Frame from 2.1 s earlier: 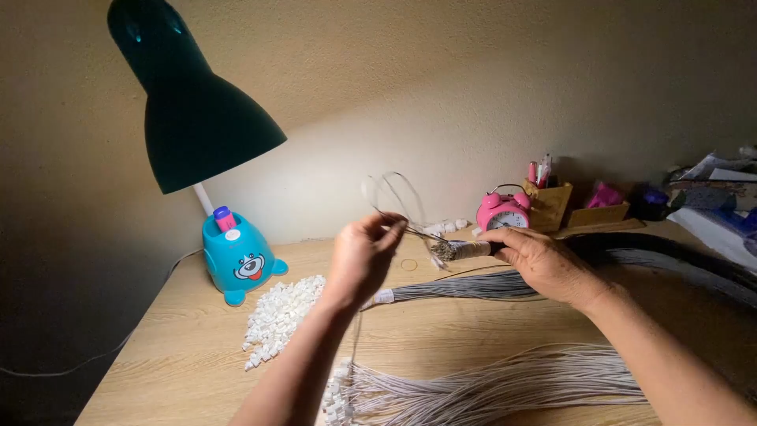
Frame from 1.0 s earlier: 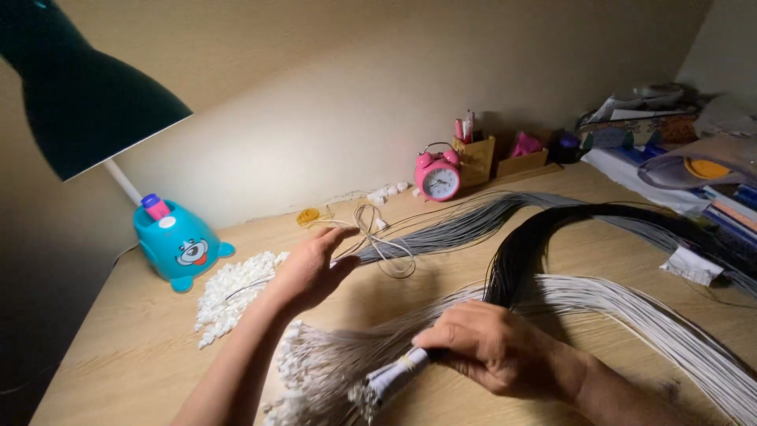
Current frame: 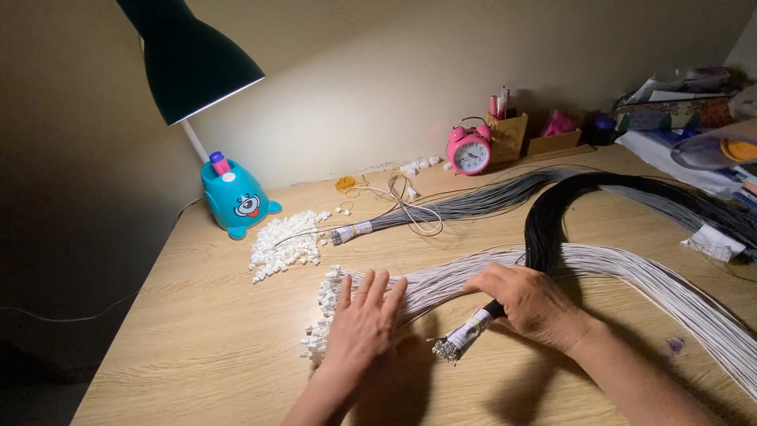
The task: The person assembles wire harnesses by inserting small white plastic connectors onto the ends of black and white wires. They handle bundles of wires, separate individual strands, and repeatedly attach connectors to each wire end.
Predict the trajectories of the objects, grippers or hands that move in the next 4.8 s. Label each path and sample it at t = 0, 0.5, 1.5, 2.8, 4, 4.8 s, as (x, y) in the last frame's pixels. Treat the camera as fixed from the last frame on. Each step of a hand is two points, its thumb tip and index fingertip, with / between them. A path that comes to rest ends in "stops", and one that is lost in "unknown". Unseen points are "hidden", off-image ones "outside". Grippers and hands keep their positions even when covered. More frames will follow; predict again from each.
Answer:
black wire bundle: (544, 225) (547, 206) (522, 228) (503, 234) (505, 235) (497, 234)
white wire bundle with connectors: (485, 267) (456, 255) (439, 249) stops
white paper wrapper: (470, 330) (447, 280) (413, 291) (375, 274) (374, 266) (370, 290)
yellow rubber band: (474, 325) (452, 277) (420, 290) (372, 273) (373, 268) (355, 289)
left hand: (400, 324)/(402, 278) (394, 284)/(381, 266) (401, 297)/(399, 286) (371, 283)/(366, 284) (358, 282)/(365, 274) (310, 264)/(313, 269)
right hand: (476, 316)/(464, 292) (465, 259)/(448, 255) (430, 299)/(422, 285) (385, 283)/(388, 267) (390, 277)/(398, 268) (390, 289)/(384, 278)

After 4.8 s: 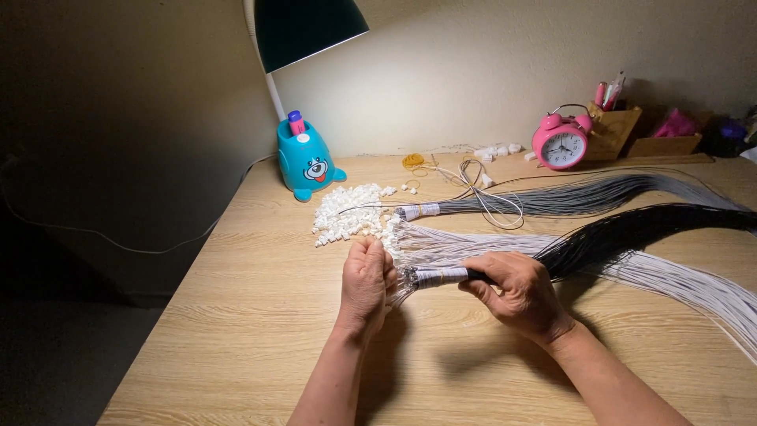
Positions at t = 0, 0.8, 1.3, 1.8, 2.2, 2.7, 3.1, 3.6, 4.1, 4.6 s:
black wire bundle: (603, 240) (611, 235) (608, 241) (609, 238) (605, 237) (610, 236) (607, 237) (609, 240) (610, 226) (596, 222)
white paper wrapper: (440, 276) (457, 251) (441, 252) (450, 246) (447, 279) (447, 259) (449, 254) (441, 254) stops
yellow rubber band: (423, 272) (463, 251) (447, 251) (451, 246) (409, 275) (405, 249) (421, 253) hidden hidden hidden
left hand: (378, 239)/(381, 244) (409, 248)/(410, 244) (446, 255)/(445, 260) (409, 250)/(431, 256) (367, 235)/(373, 237) (393, 244)/(391, 242) (431, 259)/(425, 261) (378, 245)/(384, 251) (383, 153)/(387, 157) (411, 155)/(413, 150)
right hand: (462, 279)/(457, 267) (476, 260)/(476, 247) (456, 267)/(467, 255) (469, 261)/(475, 246) (467, 279)/(461, 266) (470, 269)/(467, 255) (465, 268)/(473, 253) (460, 270)/(470, 261) (456, 274)/(463, 259) (456, 270)/(464, 253)

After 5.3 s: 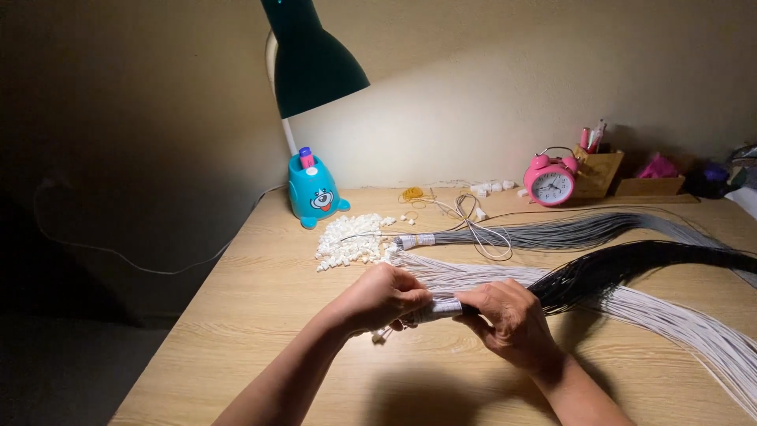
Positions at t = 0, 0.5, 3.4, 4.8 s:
black wire bundle: (591, 272) (591, 276) (590, 271) (584, 292)
white paper wrapper: (440, 309) (436, 306) outside (697, 228)
crumpled white paper: hidden hidden outside (730, 247)
left hand: (431, 296)/(415, 313) (423, 287)/(419, 302) (756, 256)/outside (456, 368)/(458, 333)
right hand: (453, 314)/(456, 298) (452, 314)/(456, 300) (456, 314)/(459, 300) (487, 366)/(475, 355)

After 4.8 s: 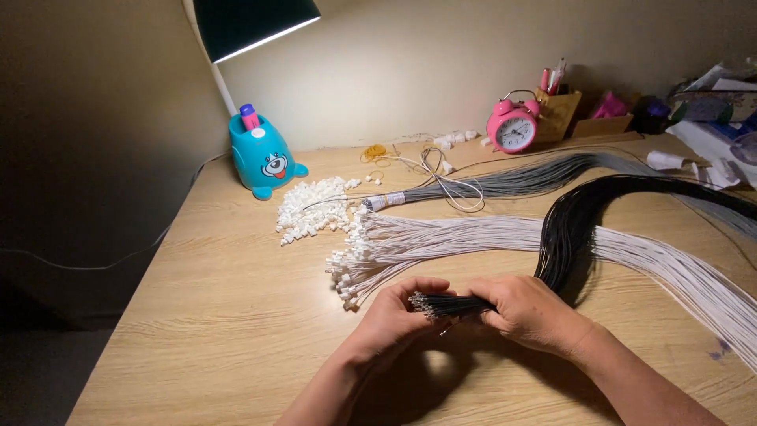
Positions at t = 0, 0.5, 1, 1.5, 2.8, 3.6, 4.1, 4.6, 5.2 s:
black wire bundle: (570, 231) (565, 231) (577, 219) (579, 219) (574, 223) (565, 225) (559, 259) (565, 222) (558, 222)
black wire bundle: hidden hidden hidden hidden hidden (489, 238) (503, 214) (459, 238) (450, 236)
left hand: (449, 322)/(447, 287) (443, 321)/(438, 275) (454, 257)/(456, 250) (472, 246)/(431, 225) (466, 285)/(469, 289) (445, 274)/(449, 280) (442, 275)/(449, 275) (438, 270)/(445, 270) (442, 272)/(451, 268)
right hand: (477, 315)/(464, 307) (471, 308)/(462, 291) (480, 304)/(477, 289) (480, 300)/(477, 291) (477, 282)/(479, 286) (482, 247)/(488, 244) (491, 226)/(486, 235) (451, 253)/(458, 267) (443, 255)/(450, 265)

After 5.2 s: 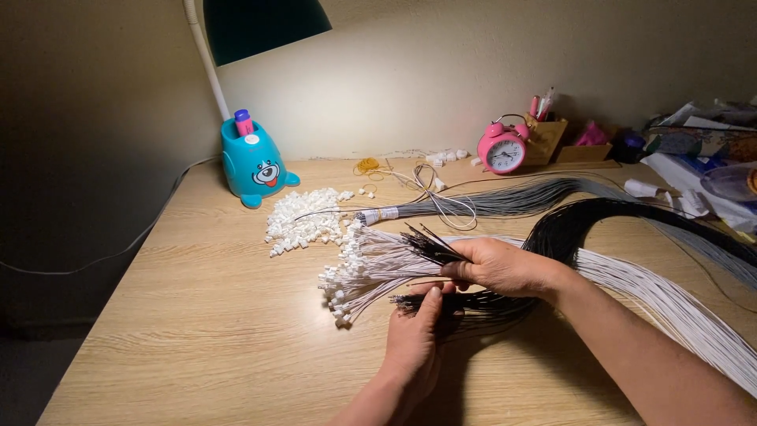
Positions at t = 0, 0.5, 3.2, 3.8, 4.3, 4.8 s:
black wire bundle: (551, 243) (546, 265) (518, 282) (548, 264) stops
black wire bundle: (444, 252) (554, 206) (507, 181) (529, 197) stops
left hand: (437, 288)/(446, 284) (436, 292)/(441, 292) (467, 311)/(475, 318) (445, 291)/(459, 300) (443, 386)/(424, 322) (427, 348)/(422, 318)
right hand: (438, 271)/(445, 281) (506, 136)/(523, 180) (387, 187)/(387, 154) (458, 349)/(438, 273) (494, 360)/(499, 352) (511, 359)/(503, 346)

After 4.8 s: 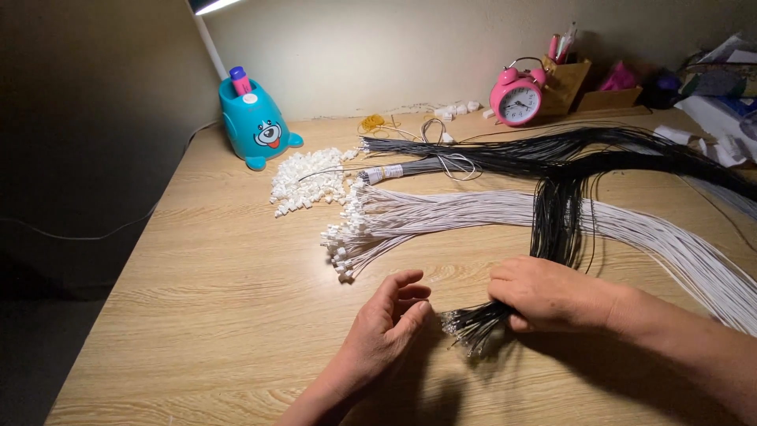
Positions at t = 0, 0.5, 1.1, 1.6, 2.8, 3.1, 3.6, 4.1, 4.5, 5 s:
black wire bundle: (558, 219) (553, 192) (543, 205) (539, 208) (551, 193) (565, 181) (559, 190) (553, 208) (557, 202) (561, 197)
left hand: (426, 305)/(422, 277) (358, 202)/(401, 186) (384, 219)/(416, 218) (422, 262)/(417, 262) (340, 237)/(328, 229) (342, 251)/(333, 241) (356, 258)/(343, 243) (364, 243)/(365, 237) (365, 238)/(365, 226) (385, 234)/(381, 237)
right hand: (515, 317)/(507, 304) (459, 262)/(463, 270) (419, 261)/(414, 265) (427, 261)/(429, 272) (466, 244)/(467, 249) (526, 217)/(515, 220) (496, 225)/(491, 227) (454, 241)/(469, 259) (467, 228)/(477, 247) (477, 219)/(479, 230)

